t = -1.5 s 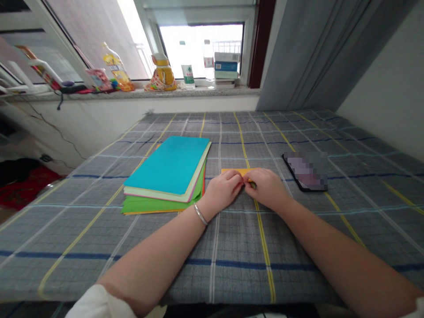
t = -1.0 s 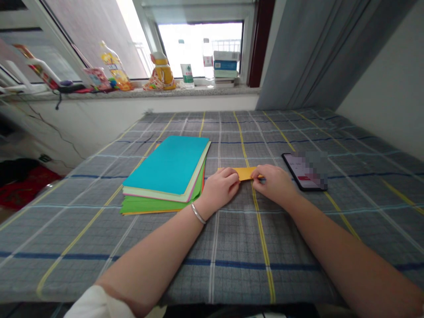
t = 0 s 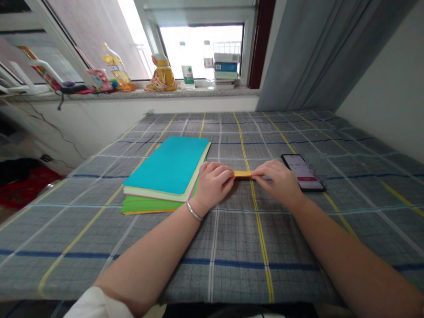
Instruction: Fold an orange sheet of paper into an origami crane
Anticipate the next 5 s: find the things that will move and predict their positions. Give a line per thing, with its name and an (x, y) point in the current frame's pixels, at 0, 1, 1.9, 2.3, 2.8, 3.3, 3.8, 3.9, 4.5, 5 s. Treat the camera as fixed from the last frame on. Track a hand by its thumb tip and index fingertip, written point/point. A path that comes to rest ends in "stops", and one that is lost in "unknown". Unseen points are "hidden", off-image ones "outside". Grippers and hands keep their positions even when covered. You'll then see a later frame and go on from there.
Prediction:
orange sheet of paper: (244, 174) (242, 177) (251, 174) (249, 182) (252, 184) (249, 169) (250, 185) (250, 187) (253, 192) (250, 184)
left hand: (234, 177)/(232, 179) (234, 182)/(231, 183) (215, 175)/(214, 176) (228, 181)/(225, 181) (230, 187)/(227, 180) (225, 174)/(228, 173) (232, 190)/(235, 188) (234, 194)/(238, 188) (234, 192)/(237, 188) (226, 183)/(230, 167)
right hand: (255, 176)/(253, 178) (255, 181)/(251, 184) (266, 178)/(263, 178) (257, 192)/(255, 178) (264, 177)/(258, 169) (267, 166)/(264, 168) (268, 180)/(262, 180) (265, 183)/(256, 176) (265, 205)/(252, 170) (267, 173)/(268, 153)

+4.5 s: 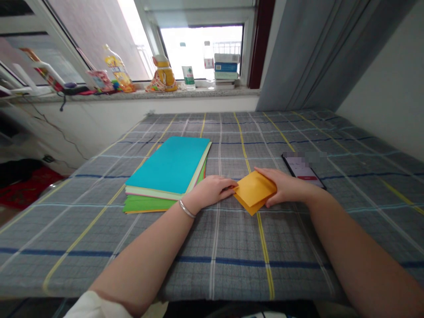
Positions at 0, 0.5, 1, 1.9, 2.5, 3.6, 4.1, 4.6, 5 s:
orange sheet of paper: (254, 191) (251, 183) (246, 178) (243, 179) (246, 179) stops
left hand: (234, 191)/(237, 187) (227, 182)/(231, 166) (224, 177)/(216, 154) (229, 183)/(235, 176) (235, 194)/(244, 182) (242, 196)/(241, 195) (235, 191)/(240, 191) (241, 198)/(241, 195) (241, 201)/(252, 192)
right hand: (265, 204)/(253, 169) (267, 173)/(268, 153) (258, 187)/(251, 177) (250, 213)/(240, 199) (265, 187)/(271, 192) (260, 182)/(266, 189) (262, 192)/(266, 194) (263, 185)/(272, 190) (262, 184)/(270, 191)

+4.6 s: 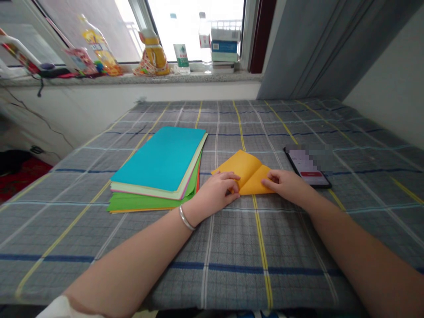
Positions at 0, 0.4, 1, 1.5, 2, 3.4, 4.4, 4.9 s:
left hand: (238, 195)/(238, 192) (238, 199)/(250, 189) (241, 208)/(249, 190) (235, 193)/(243, 187) (238, 194)/(238, 194) (240, 191)/(236, 193) (236, 186)/(242, 180) (240, 191)/(251, 182)
right hand: (262, 181)/(272, 187) (262, 181)/(270, 187) (262, 180)/(261, 176) (256, 185)/(255, 176) (256, 185)/(255, 176) (259, 182)/(268, 188) stops

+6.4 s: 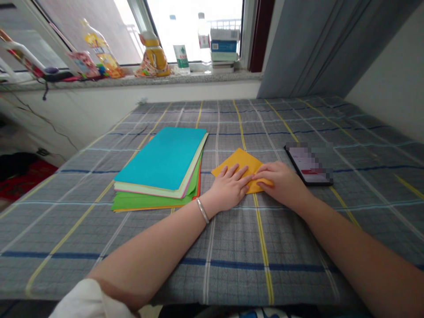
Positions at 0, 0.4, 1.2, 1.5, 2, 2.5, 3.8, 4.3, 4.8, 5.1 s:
orange sheet of paper: (248, 172) (250, 173) (251, 174) (251, 174) (252, 173) (252, 173) (249, 172) (249, 167) (244, 165) (244, 163)
left hand: (249, 187)/(254, 176) (250, 188)/(254, 176) (250, 189)/(255, 176) (249, 189)/(254, 176) (249, 189)/(254, 176) (252, 189)/(253, 177) (245, 197)/(245, 192) (247, 186)/(240, 187) (240, 180)/(234, 182) (235, 178)/(233, 180)
right hand: (259, 183)/(255, 182) (254, 196)/(248, 198) (269, 192)/(270, 198) (282, 192)/(281, 200) (292, 185)/(294, 191) (251, 191)/(256, 187) (251, 192)/(251, 184) (252, 184)/(251, 187) (267, 176)/(262, 177) (279, 172)/(276, 174)

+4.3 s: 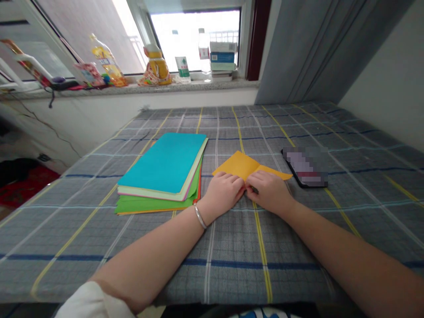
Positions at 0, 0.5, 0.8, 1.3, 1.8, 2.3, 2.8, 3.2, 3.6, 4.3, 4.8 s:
orange sheet of paper: (247, 170) (242, 168) (242, 167) (240, 165) (239, 168) (243, 167) (247, 166) (242, 169) (244, 175) (230, 152) (237, 159)
left hand: (246, 188)/(239, 189) (239, 183)/(234, 184) (234, 181)/(232, 183) (226, 178)/(229, 178) (235, 181)/(234, 182) (228, 178)/(227, 181) (222, 176)/(223, 177) (245, 189)/(246, 180) (228, 173)/(231, 177) (226, 163)/(219, 157) (226, 165)/(220, 164)
right hand: (250, 186)/(250, 190) (264, 179)/(260, 179) (276, 174)/(273, 176) (264, 175)/(262, 171) (252, 184)/(251, 187) (266, 177)/(265, 180) (275, 171)/(275, 175) (260, 187)/(254, 186) (270, 179)/(255, 164) (260, 173)/(262, 157) (260, 172)/(262, 157)

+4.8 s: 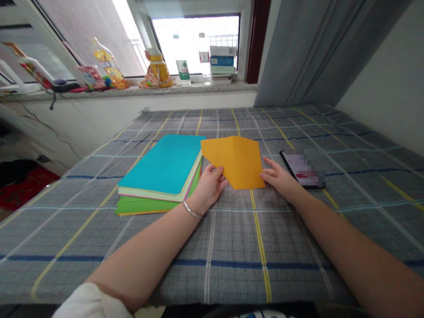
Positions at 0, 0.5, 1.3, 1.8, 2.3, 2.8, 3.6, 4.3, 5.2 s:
orange sheet of paper: (237, 161) (246, 177) (247, 182) stops
right hand: (259, 173)/(261, 158) (265, 180)/(265, 160) (274, 184)/(264, 182) (266, 194)/(263, 197) (255, 181)/(257, 184) (255, 177)/(257, 180) stops

